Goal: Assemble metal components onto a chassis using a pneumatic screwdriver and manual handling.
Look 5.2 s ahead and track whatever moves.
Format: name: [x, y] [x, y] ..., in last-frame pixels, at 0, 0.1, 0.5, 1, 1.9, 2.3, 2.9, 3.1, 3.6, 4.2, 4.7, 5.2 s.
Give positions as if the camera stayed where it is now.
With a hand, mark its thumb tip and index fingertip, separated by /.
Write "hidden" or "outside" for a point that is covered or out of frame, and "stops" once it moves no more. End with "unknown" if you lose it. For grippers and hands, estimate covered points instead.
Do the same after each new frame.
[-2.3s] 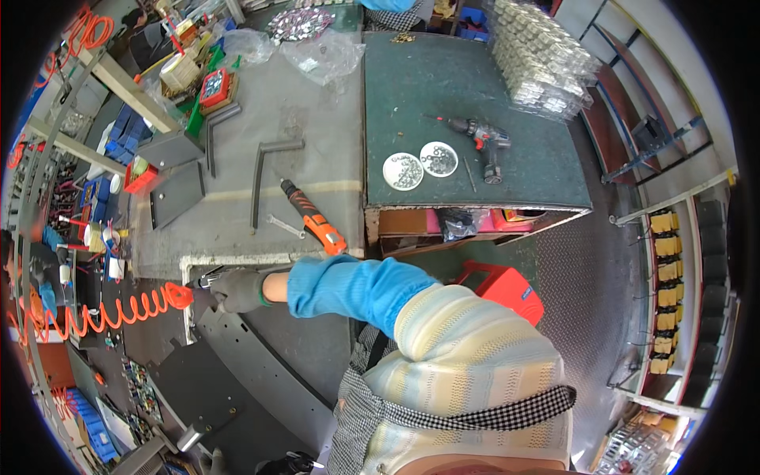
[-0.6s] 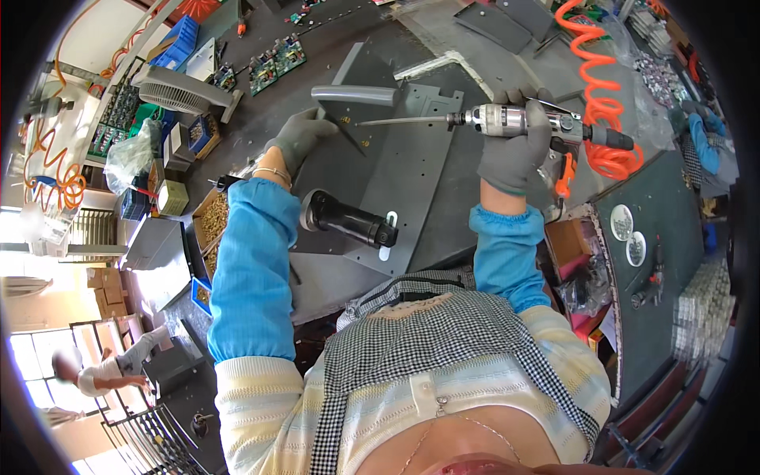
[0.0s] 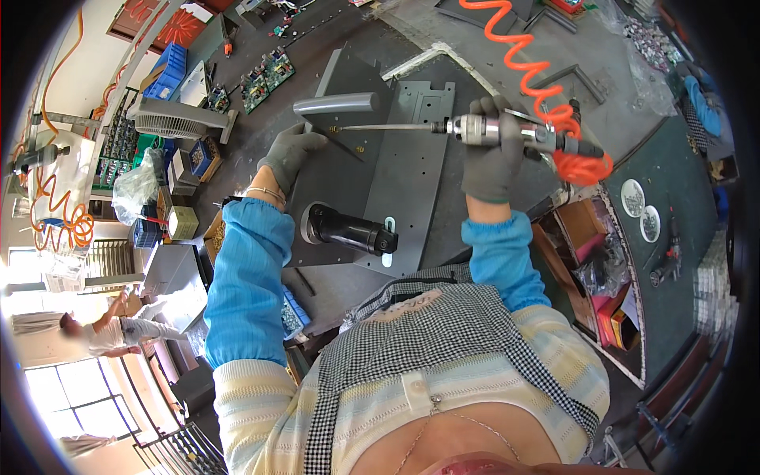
silver pneumatic screwdriver: [493, 131] [493, 147] [488, 143] [497, 126] [533, 132] [535, 129] [546, 133] [531, 135] [511, 144] [499, 146] [495, 146] [491, 146]
gray metal chassis with handle and black cylinder: [370, 172] [373, 172] [370, 174] [369, 176] [369, 176] [367, 183] [364, 181] [363, 188] [365, 183] [356, 176] stops
left hand: [323, 141]/[326, 131] [324, 142]/[326, 130] [325, 140]/[328, 127] [224, 208]/[221, 201] [318, 152]/[322, 135] [342, 136]/[356, 123] [340, 138]/[354, 128] [337, 138]/[348, 130] [335, 137]/[342, 133] [326, 139]/[337, 134] [324, 139]/[335, 132] [322, 141]/[330, 135]
right hand: [504, 117]/[508, 101] [513, 137]/[507, 120] [504, 133]/[500, 117] [527, 116]/[505, 99] [555, 118]/[531, 104] [556, 109]/[534, 104] [566, 116]/[545, 100] [547, 118]/[536, 104] [534, 129]/[523, 116] [521, 131]/[519, 126] [521, 133]/[516, 126] [519, 133]/[513, 124]

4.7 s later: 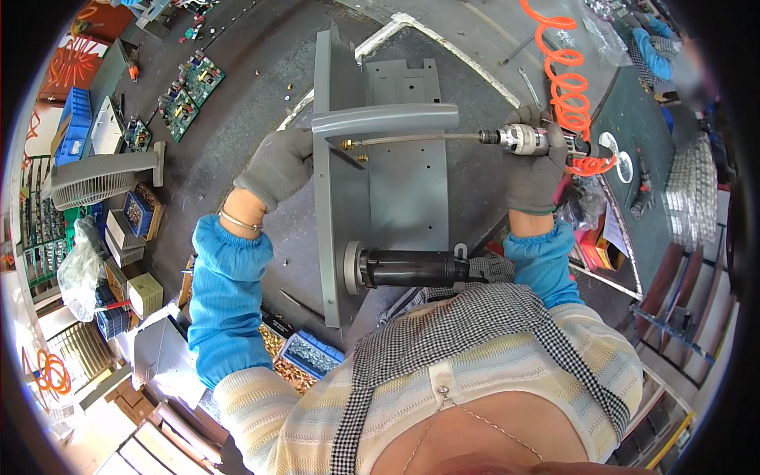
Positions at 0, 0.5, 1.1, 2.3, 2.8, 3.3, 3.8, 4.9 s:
silver pneumatic screwdriver: [527, 140] [525, 141] [554, 147] [517, 144] [508, 145] [506, 150] stops
left hand: [316, 156]/[328, 144] [311, 159]/[319, 149] [305, 154]/[310, 143] [322, 169]/[327, 156] [340, 166]/[343, 154] [344, 165]/[341, 154] [341, 162]/[340, 152] [332, 166]/[331, 158]
right hand: [556, 128]/[545, 118] [556, 129]/[543, 116] [579, 140]/[571, 121] [540, 132]/[533, 117] [527, 132]/[520, 124] [529, 136]/[521, 132] [525, 143]/[515, 137] [524, 140]/[514, 135]

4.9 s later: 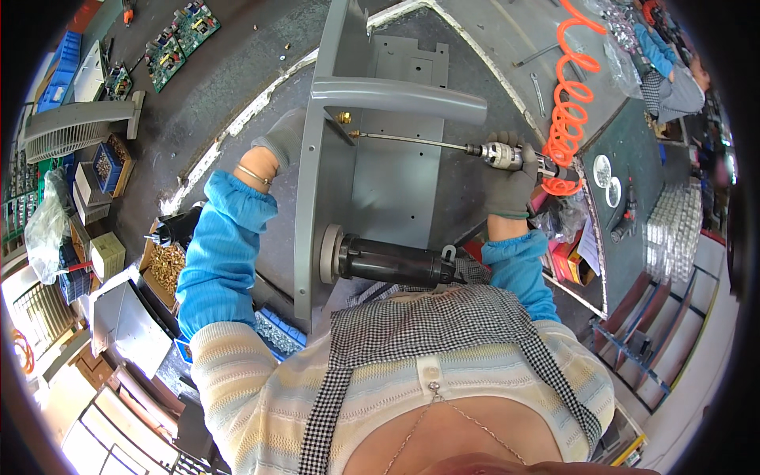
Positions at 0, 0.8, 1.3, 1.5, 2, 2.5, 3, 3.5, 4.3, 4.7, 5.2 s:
silver pneumatic screwdriver: [506, 157] [504, 156] [544, 161] [591, 187] [571, 122] [467, 43] [480, 46] stops
gray metal chassis with handle and black cylinder: [356, 176] [355, 175] [371, 167] [371, 167] [371, 167] [371, 159] [349, 155] [378, 162] [383, 161] [400, 164] [374, 205]
gray flanged metal panel: hidden hidden outside outside outside outside outside outside outside outside [649, 114]
left hand: [318, 137]/[318, 128] [307, 139]/[308, 130] [282, 135]/[289, 122] [248, 172]/[245, 164] [292, 223]/[269, 177] [308, 207]/[276, 194] [271, 194]/[244, 189] [274, 197]/[245, 185] [327, 167]/[306, 140] [334, 162]/[323, 133] [444, 155]/[409, 70]
right hand: [528, 147]/[519, 140] [528, 148]/[518, 142] [548, 148]/[544, 136] [591, 170]/[597, 157] [532, 120]/[551, 87] [468, 57]/[461, 35] [431, 69]/[428, 43] [486, 150]/[474, 127] outside [528, 8]/[523, 6] [679, 121]/[690, 126]

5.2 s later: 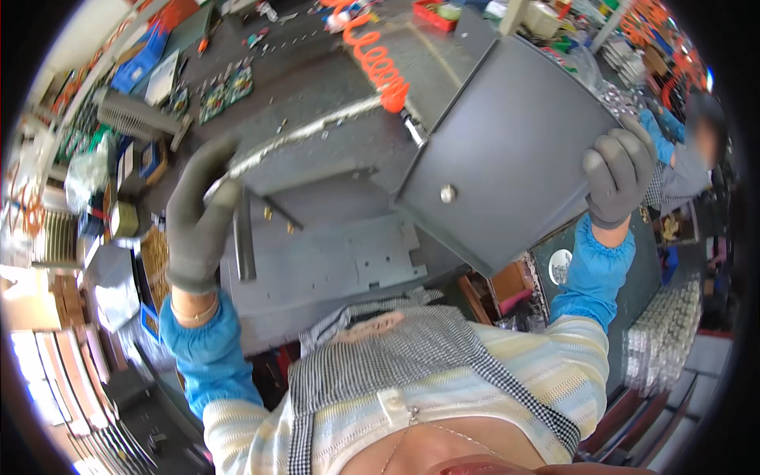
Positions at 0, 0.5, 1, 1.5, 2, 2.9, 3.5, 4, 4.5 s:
silver pneumatic screwdriver: [414, 128] [414, 128] [414, 128] [414, 128] [414, 128] [414, 128] [414, 128] [423, 121] [538, 220]
gray flanged metal panel: [505, 154] [356, 261] [283, 248] stops
left hand: [239, 190]/[233, 148] [357, 271]/[359, 265] [301, 277]/[294, 273] [318, 275]/[279, 271] [195, 335]/[178, 347] [186, 299]/[173, 299] [172, 292]/[170, 296] [152, 303]/[153, 304] [280, 333]/[295, 322]
right hand: [584, 158]/[591, 153] [414, 200]/[401, 212] [396, 186]/[389, 180] [403, 195]/[395, 186] [416, 181]/[411, 172] [410, 193]/[407, 182] [441, 153]/[446, 143] [432, 141]/[430, 125] [611, 223]/[601, 154]

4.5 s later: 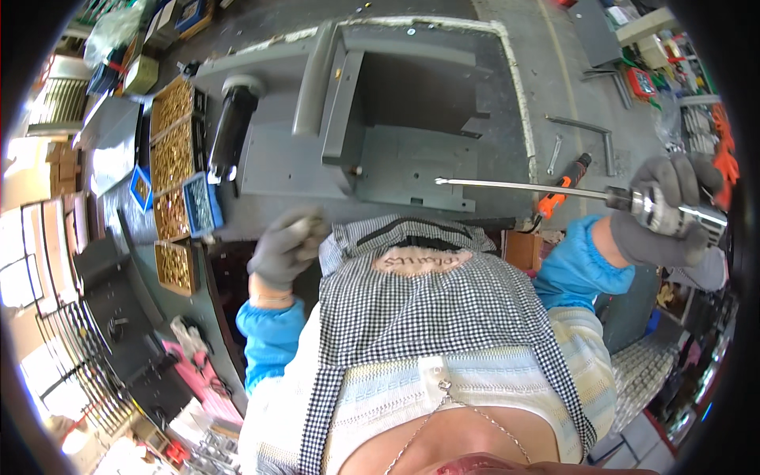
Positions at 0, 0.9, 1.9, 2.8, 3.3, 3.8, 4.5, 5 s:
silver pneumatic screwdriver: [659, 210] [583, 144] [474, 79] [403, 54] [397, 42] [415, 46] [568, 127] [572, 134]
left hand: [299, 222]/[318, 214] [377, 182]/[399, 192] [356, 170]/[349, 166] [356, 167]/[344, 165] [354, 167]/[342, 164] [358, 169]/[341, 166] [399, 199]/[389, 178] [402, 199]/[394, 189]
right hand: [700, 249]/[711, 193] [608, 136]/[604, 95] [431, 85]/[451, 39] [357, 88]/[361, 44] [356, 73]/[365, 49] [376, 72]/[381, 35] [586, 115]/[570, 54] [596, 125]/[585, 61]

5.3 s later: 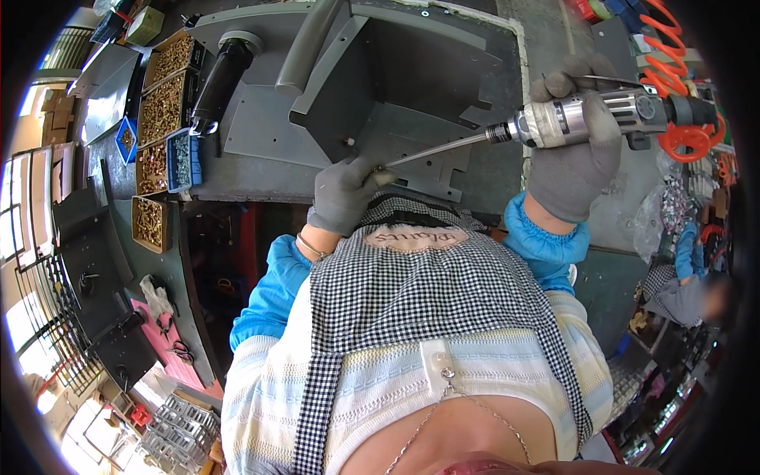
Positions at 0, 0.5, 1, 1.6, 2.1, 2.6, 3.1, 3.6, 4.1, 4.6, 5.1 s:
silver pneumatic screwdriver: [572, 120] [556, 94] [477, 57] [405, 15] [390, 4] [392, 1] [388, 5] [563, 107] [545, 99] [527, 90] [477, 83]
left hand: [390, 181]/[379, 167] [339, 191]/[325, 170] [344, 139]/[333, 133] [346, 140]/[334, 133] [346, 141]/[335, 130] [347, 141]/[331, 131] [300, 194]/[305, 177] [358, 194]/[357, 183] [369, 194]/[359, 182] [367, 188]/[353, 177] [351, 183]/[334, 164]
right hand: [591, 106]/[589, 59] [576, 75]/[579, 44] [452, 45]/[471, 12] [379, 15]/outside [360, 7]/outside [362, 9]/outside [380, 9]/outside [629, 103]/[612, 45] [594, 73]/[570, 34] [571, 58]/[551, 26] [494, 52]/[497, 16]

